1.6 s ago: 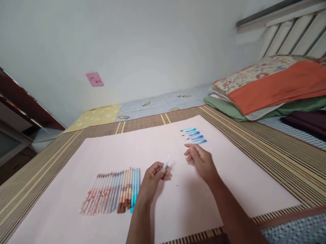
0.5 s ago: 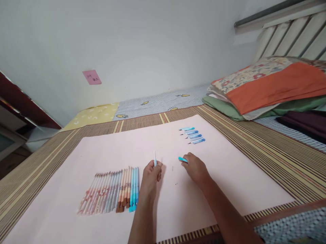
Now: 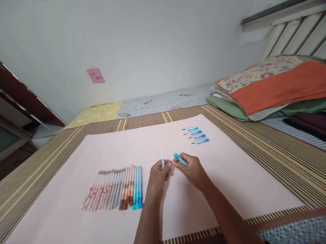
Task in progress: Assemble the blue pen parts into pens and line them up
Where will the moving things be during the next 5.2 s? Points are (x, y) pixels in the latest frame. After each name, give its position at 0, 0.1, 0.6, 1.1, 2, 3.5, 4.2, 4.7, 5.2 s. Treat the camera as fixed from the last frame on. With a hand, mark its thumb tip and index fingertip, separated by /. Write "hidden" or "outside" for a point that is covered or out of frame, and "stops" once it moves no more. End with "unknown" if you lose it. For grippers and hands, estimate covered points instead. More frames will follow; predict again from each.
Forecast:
light blue pen barrel with refill: (163, 163) (163, 163) (160, 162) (160, 163) (159, 163) (172, 167) stops
turquoise pen top: (180, 159) (178, 162) (177, 161) (180, 157) (175, 161) (183, 155) (183, 153) (181, 151) (180, 151)
left hand: (172, 162)/(171, 165) (172, 162)/(171, 165) (170, 162)/(169, 167) (170, 162)/(170, 165) (172, 163)/(169, 169) (173, 165)/(178, 171) (176, 167)/(175, 176) (178, 165)/(178, 172) (179, 166)/(179, 172)
right hand: (175, 162)/(176, 163) (173, 164)/(173, 166) (172, 161)/(172, 164) (178, 154)/(173, 158) (175, 157)/(171, 160) (180, 156)/(176, 158) (175, 160)/(176, 162) (180, 157)/(173, 156) (176, 160)/(173, 159)

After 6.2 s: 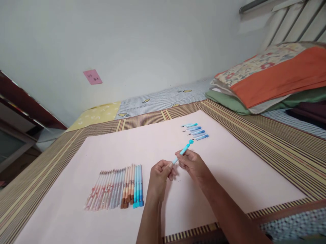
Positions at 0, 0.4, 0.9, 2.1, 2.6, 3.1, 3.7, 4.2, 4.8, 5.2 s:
light blue pen barrel with refill: (175, 161) (171, 163) (164, 161) (152, 159) (155, 159) (151, 167) (144, 167) (153, 168) (155, 167) (165, 170)
turquoise pen top: (186, 148) (187, 150) (186, 154) (176, 157) (172, 167) (163, 178) (144, 190) (153, 191) (155, 190) (157, 193)
left hand: (173, 162)/(174, 168) (174, 163)/(175, 163) (168, 161)/(165, 159) (154, 157)/(153, 162) (126, 157)/(130, 158) (124, 161)/(125, 162) (145, 159)/(147, 162) (155, 160)/(156, 162) (156, 159)/(159, 162) (175, 176)/(172, 176)
right hand: (177, 154)/(177, 156) (177, 151)/(182, 161) (175, 153)/(172, 157) (185, 148)/(169, 152) (166, 167)/(163, 168) (157, 178)/(151, 168) (176, 173)/(174, 177) (183, 177)/(183, 184) (186, 175)/(184, 178) (188, 170)/(187, 175)

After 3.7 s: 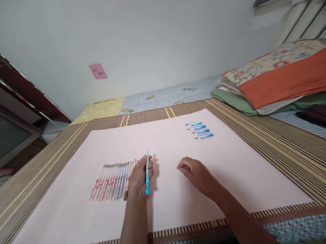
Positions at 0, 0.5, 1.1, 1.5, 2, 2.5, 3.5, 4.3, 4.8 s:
light blue pen barrel with refill: (148, 162) (156, 163) (159, 163) (169, 166) (180, 169) (167, 163) stops
turquoise pen top: (147, 184) (156, 186) (158, 185) (160, 188) (164, 191) (168, 194) (172, 194) (172, 195) hidden
left hand: (149, 154)/(151, 158) (159, 156)/(160, 158) (161, 154)/(163, 158) (179, 173)/(175, 172) (180, 177)/(180, 181) (176, 162)/(171, 170) (176, 161)/(175, 167) (179, 160)/(176, 164) (178, 160)/(175, 162)
right hand: (179, 169)/(178, 173) (186, 174)/(185, 181) (189, 172)/(187, 175) (191, 167)/(190, 172) (192, 167)/(191, 172) (182, 165)/(178, 163) (181, 162)/(178, 167) (183, 156)/(184, 164) (179, 159)/(178, 166)

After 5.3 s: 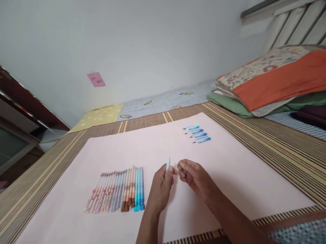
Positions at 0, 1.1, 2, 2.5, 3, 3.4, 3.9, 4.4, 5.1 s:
light blue pen barrel with refill: (168, 165) (179, 168) stops
left hand: (172, 166)/(176, 174) (180, 170)/(184, 183) (181, 170)/(187, 183) (180, 170)/(187, 184) (181, 170)/(187, 184) (181, 170)/(186, 184) (181, 169)/(190, 183) (181, 170)/(188, 184) (181, 169)/(187, 183)

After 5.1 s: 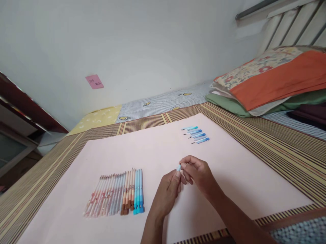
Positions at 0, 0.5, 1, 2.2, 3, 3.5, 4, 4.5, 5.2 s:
light blue pen barrel with refill: (179, 168) (181, 169) (180, 168) (180, 169) (180, 168) (180, 169) (179, 169) (149, 173) (146, 176)
turquoise pen top: hidden hidden hidden hidden hidden (169, 214) (168, 214) (150, 206) (143, 205)
left hand: (179, 170)/(186, 184) (181, 171)/(187, 185) (180, 170)/(187, 185) (181, 170)/(188, 185) (181, 171)/(187, 185) (180, 170)/(188, 185) (179, 169)/(185, 185) (153, 173)/(150, 180) (145, 178)/(147, 172)
right hand: (181, 162)/(182, 166) (182, 163)/(183, 168) (181, 164)/(182, 167) (182, 163)/(182, 167) (183, 162)/(181, 166) (182, 163)/(182, 167) (182, 163)/(181, 167) (180, 175)/(179, 179) (181, 171)/(176, 172)

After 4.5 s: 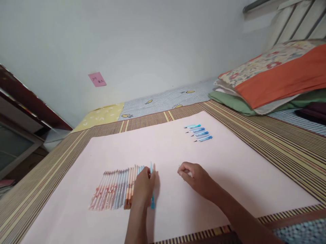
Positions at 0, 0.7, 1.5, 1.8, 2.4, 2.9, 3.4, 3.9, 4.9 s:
light blue pen barrel with refill: (151, 169) (148, 172) (142, 171) stops
turquoise pen top: (153, 201) (146, 200) (137, 199) stops
blue patterned pen top: (206, 138) (206, 138) (206, 138) (203, 139) hidden hidden hidden (200, 164) (200, 164)
pale blue pen barrel: (203, 137) (203, 137) (203, 137) (200, 137) (199, 142) (179, 154) (190, 158) (193, 160) (165, 163)
thin pen refill with dark tip: (200, 140) (200, 140) (200, 140) (200, 139) (197, 143) (176, 155) (184, 155) (188, 155) (188, 155)
left hand: (155, 169)/(152, 177) (147, 175)/(149, 169) (166, 166)/(166, 168) (164, 165)/(164, 167) (163, 165)/(164, 167) (163, 164)/(163, 167) (162, 165)/(163, 167) (160, 164)/(161, 165) (161, 161)/(160, 160)
right hand: (182, 172)/(181, 176) (183, 168)/(178, 169) (203, 144)/(198, 143) (208, 140)/(203, 137) (204, 142)/(201, 144) (184, 154)/(182, 155) (194, 157)/(192, 160) (216, 147)/(212, 148) (168, 164)/(169, 163)

